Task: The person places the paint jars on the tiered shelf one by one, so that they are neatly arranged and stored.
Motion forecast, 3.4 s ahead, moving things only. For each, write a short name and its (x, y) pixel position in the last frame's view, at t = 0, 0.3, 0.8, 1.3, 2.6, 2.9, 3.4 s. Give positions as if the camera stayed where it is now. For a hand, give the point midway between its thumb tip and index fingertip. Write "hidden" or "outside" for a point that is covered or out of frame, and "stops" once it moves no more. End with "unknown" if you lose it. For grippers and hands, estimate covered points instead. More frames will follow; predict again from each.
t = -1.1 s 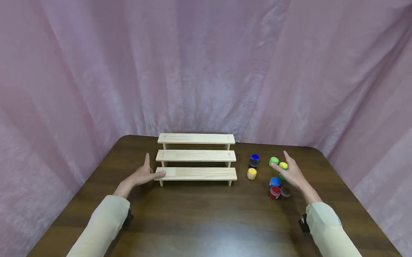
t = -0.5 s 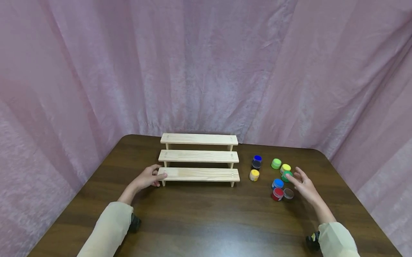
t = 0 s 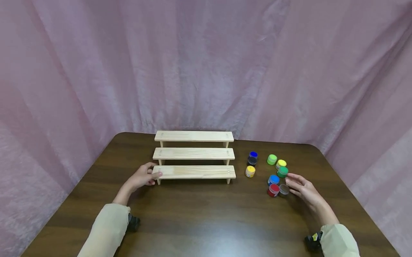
brown paint jar: (284, 191) (284, 191) (284, 191) (284, 190) (285, 170) (276, 160) (261, 145)
right hand: (284, 177) (282, 181) (281, 185) (279, 188) (282, 168) (273, 156) (257, 144)

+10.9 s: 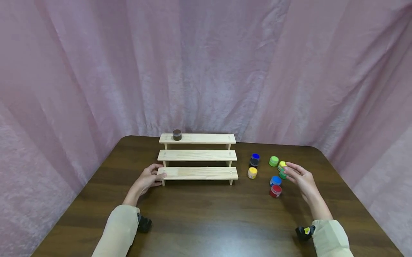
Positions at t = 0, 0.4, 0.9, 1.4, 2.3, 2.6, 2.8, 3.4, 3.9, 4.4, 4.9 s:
right hand: (283, 164) (284, 168) (282, 172) (281, 180) (274, 186) (274, 187) (273, 188) (273, 188) (272, 189) (273, 188) (272, 185)

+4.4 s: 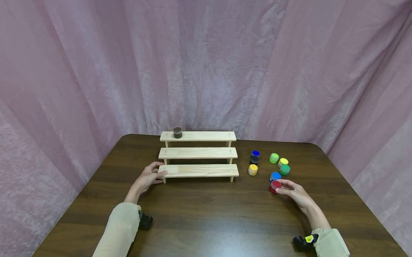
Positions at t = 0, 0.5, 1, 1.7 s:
red paint jar: (276, 187) (275, 185) (270, 174) (254, 154)
right hand: (273, 184) (272, 182) (267, 171) (253, 151)

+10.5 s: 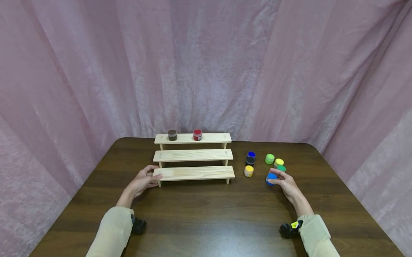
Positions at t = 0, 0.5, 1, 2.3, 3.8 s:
light blue paint jar: (271, 179) (271, 179) (271, 177) (266, 165) (232, 137)
right hand: (266, 173) (266, 175) (266, 172) (261, 160) (229, 134)

